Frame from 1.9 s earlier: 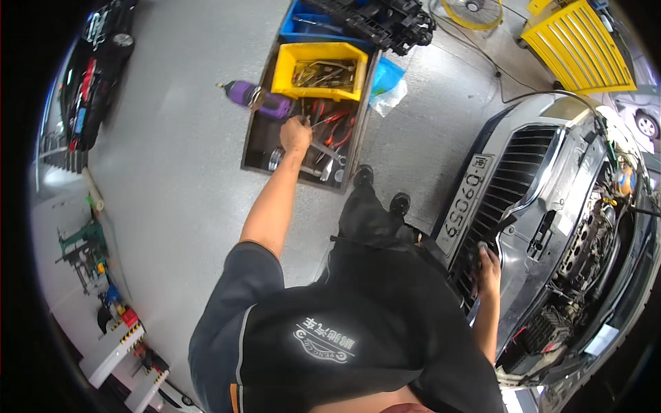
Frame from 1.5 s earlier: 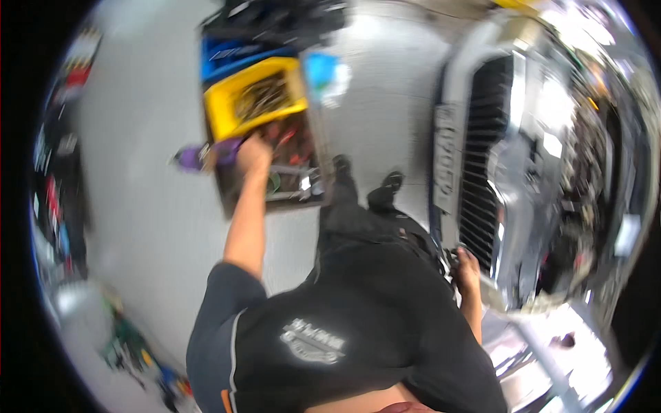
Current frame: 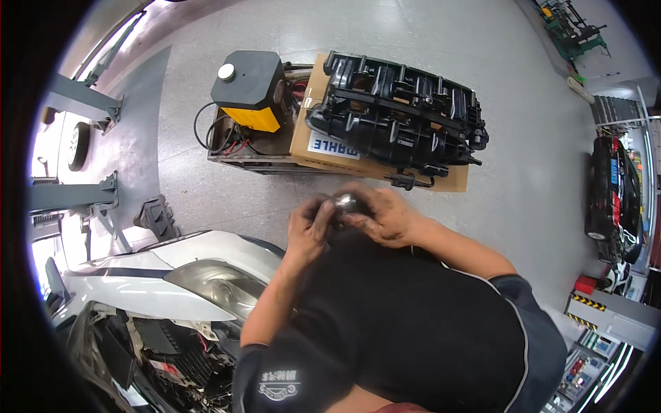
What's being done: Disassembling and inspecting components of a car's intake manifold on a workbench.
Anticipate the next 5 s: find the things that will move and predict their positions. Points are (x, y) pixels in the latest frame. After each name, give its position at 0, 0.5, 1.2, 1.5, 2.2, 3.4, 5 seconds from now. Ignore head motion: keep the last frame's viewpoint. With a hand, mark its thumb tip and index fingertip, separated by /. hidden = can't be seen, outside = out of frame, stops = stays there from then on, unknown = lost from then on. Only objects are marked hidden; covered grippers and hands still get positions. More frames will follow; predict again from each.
chrome ratchet wrench with dark handle: (348, 203) (376, 129) (365, 105) (372, 105) (367, 107) (380, 109) (388, 116)
small socket bit: (336, 204) (362, 128) (359, 112) (367, 111) (358, 109) (369, 112) (382, 118)
left hand: (330, 202)/(335, 208) (341, 111)/(334, 86) (358, 125)/(359, 98) (362, 129)/(365, 102) (364, 129)/(368, 104) (364, 128)/(368, 103) (366, 139)/(371, 98)
right hand: (345, 219)/(339, 195) (364, 138)/(373, 130) (358, 116)/(365, 104) (374, 111)/(368, 97) (371, 111)/(363, 95) (381, 119)/(374, 102) (375, 123)/(394, 111)

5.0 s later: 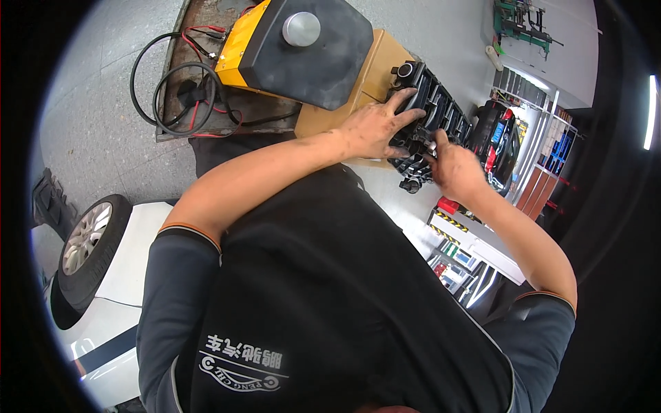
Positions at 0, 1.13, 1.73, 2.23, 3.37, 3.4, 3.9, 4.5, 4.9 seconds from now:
chrome ratchet wrench with dark handle: (433, 149) (438, 150) (420, 179) (423, 181) (436, 146) (435, 150) (435, 145) (437, 143) (430, 163)
small socket bit: (424, 145) hidden hidden hidden (426, 142) (426, 142) (428, 141) (444, 145) (453, 148)
right hand: (422, 151)/(434, 141) (424, 149)/(438, 139) (422, 141)/(418, 155) (422, 145)/(427, 149) (425, 154)/(438, 145) (426, 155)/(439, 145) (420, 145)/(433, 138) (419, 139)/(427, 142) (416, 137)/(424, 137)

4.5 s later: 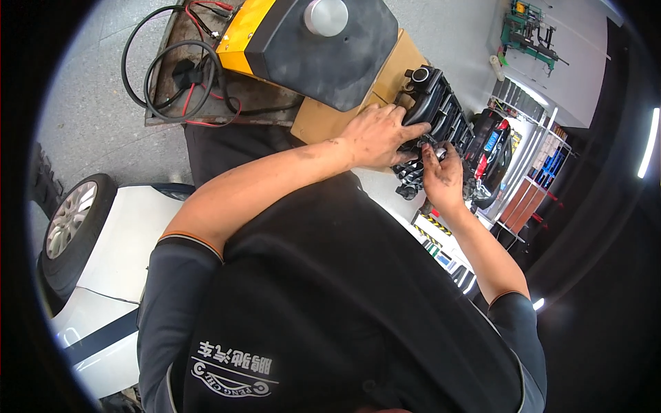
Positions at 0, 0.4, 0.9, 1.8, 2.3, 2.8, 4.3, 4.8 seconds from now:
chrome ratchet wrench with dark handle: (440, 154) (431, 172) (469, 169) (455, 188) (452, 188) (463, 171) (465, 169) (460, 183)
small socket bit: (446, 156) (454, 159) (462, 162) (455, 162) (456, 165) (456, 168) (458, 165) hidden
left hand: (409, 159)/(425, 128) (404, 156)/(422, 125) (392, 153)/(412, 113) (391, 154)/(414, 115) (394, 156)/(417, 118) (394, 158)/(416, 121) (396, 162)/(417, 124) (400, 163)/(420, 128)
right hand: (423, 147)/(430, 151) (420, 146)/(427, 145) (459, 165)/(464, 161) (449, 168)/(453, 162) (455, 166)/(456, 165) (456, 167)/(460, 162) (462, 169)/(463, 167) (454, 173)/(453, 175)

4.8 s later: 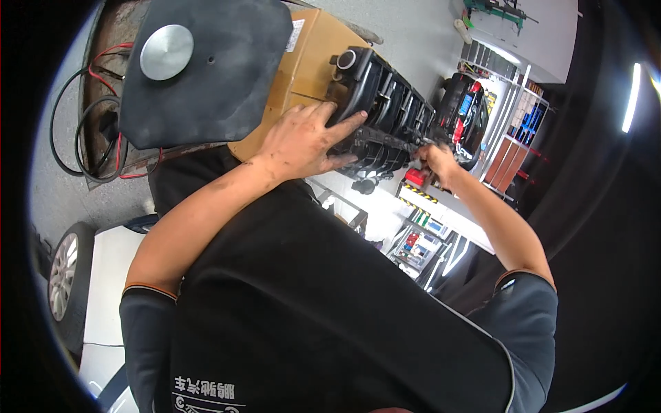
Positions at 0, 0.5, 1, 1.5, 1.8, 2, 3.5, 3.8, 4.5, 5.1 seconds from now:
chrome ratchet wrench with dark handle: (428, 163) (426, 174) (435, 149) (428, 146) (433, 146) (433, 147) (423, 150) (427, 155) (430, 173) (431, 172)
small socket bit: hidden hidden hidden hidden (425, 143) (425, 144) (414, 143) (416, 150) (419, 166) (421, 164)
left hand: (347, 160)/(363, 116) (347, 161)/(364, 117) (348, 160)/(366, 118) (346, 157)/(362, 114) (348, 155)/(363, 114) (347, 156)/(362, 115) (319, 148)/(340, 103) (320, 155)/(340, 108) (323, 181)/(322, 122) (320, 185)/(316, 126)
right hand: (419, 154)/(419, 155) (421, 151)/(420, 155) (425, 158)/(426, 148) (430, 153)/(431, 141) (428, 152)/(427, 146) (426, 153)/(426, 147) (410, 146)/(413, 136) (409, 147)/(414, 141) (407, 159)/(418, 153) (410, 157)/(417, 152)

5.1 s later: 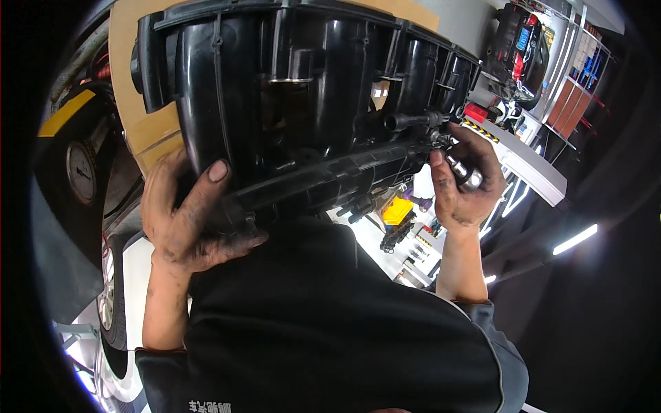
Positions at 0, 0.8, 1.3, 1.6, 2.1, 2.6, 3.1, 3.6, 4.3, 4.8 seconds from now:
chrome ratchet wrench with dark handle: (470, 178) (458, 138) hidden hidden hidden hidden hidden hidden (319, 188) (316, 236)
small socket bit: (453, 162) (438, 138) hidden hidden hidden hidden hidden hidden hidden hidden
left hand: (260, 238)/(220, 158) (352, 136)/(370, 114) (371, 87)/(372, 71) (373, 83)/(374, 63) (370, 70)/(370, 53) (364, 70)/(356, 51) (370, 69)/(373, 55) (369, 80)/(369, 61) (370, 96)/(381, 66) (386, 63)/(361, 39)
right hand: (434, 148)/(447, 137) (444, 128)/(447, 118) (313, 185)/(315, 178) (310, 168)/(315, 169) (316, 150)/(322, 157) (324, 119)/(331, 120) (312, 79)/(316, 71) (321, 95)/(321, 84) (312, 183)/(313, 187) (310, 230)/(308, 231)

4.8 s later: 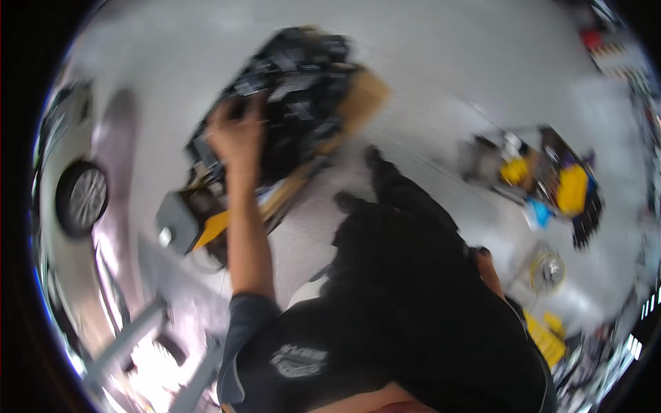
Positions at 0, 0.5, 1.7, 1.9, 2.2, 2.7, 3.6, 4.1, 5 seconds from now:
chrome ratchet wrench with dark handle: (479, 253) (475, 241) (553, 209) (560, 193) (569, 195) (551, 219) (559, 190) (564, 163) (431, 135)
small socket bit: hidden hidden (545, 190) (553, 182) (537, 173) hidden hidden hidden hidden
left hand: (255, 95)/(242, 102) (225, 93)/(203, 107) (549, 192)/(541, 185) (557, 188)/(549, 183) (541, 177)/(533, 173) (536, 158)/(534, 154) (519, 172)/(517, 163) (556, 158)/(544, 160) (426, 127)/(411, 140)
right hand: (469, 247)/(470, 250) (476, 229)/(469, 233) (555, 206)/(549, 205) (559, 190)/(560, 188) (569, 189)/(566, 193) (547, 201)/(544, 201) (546, 195)/(544, 196) (561, 164)/(563, 157) (425, 126)/(405, 132)

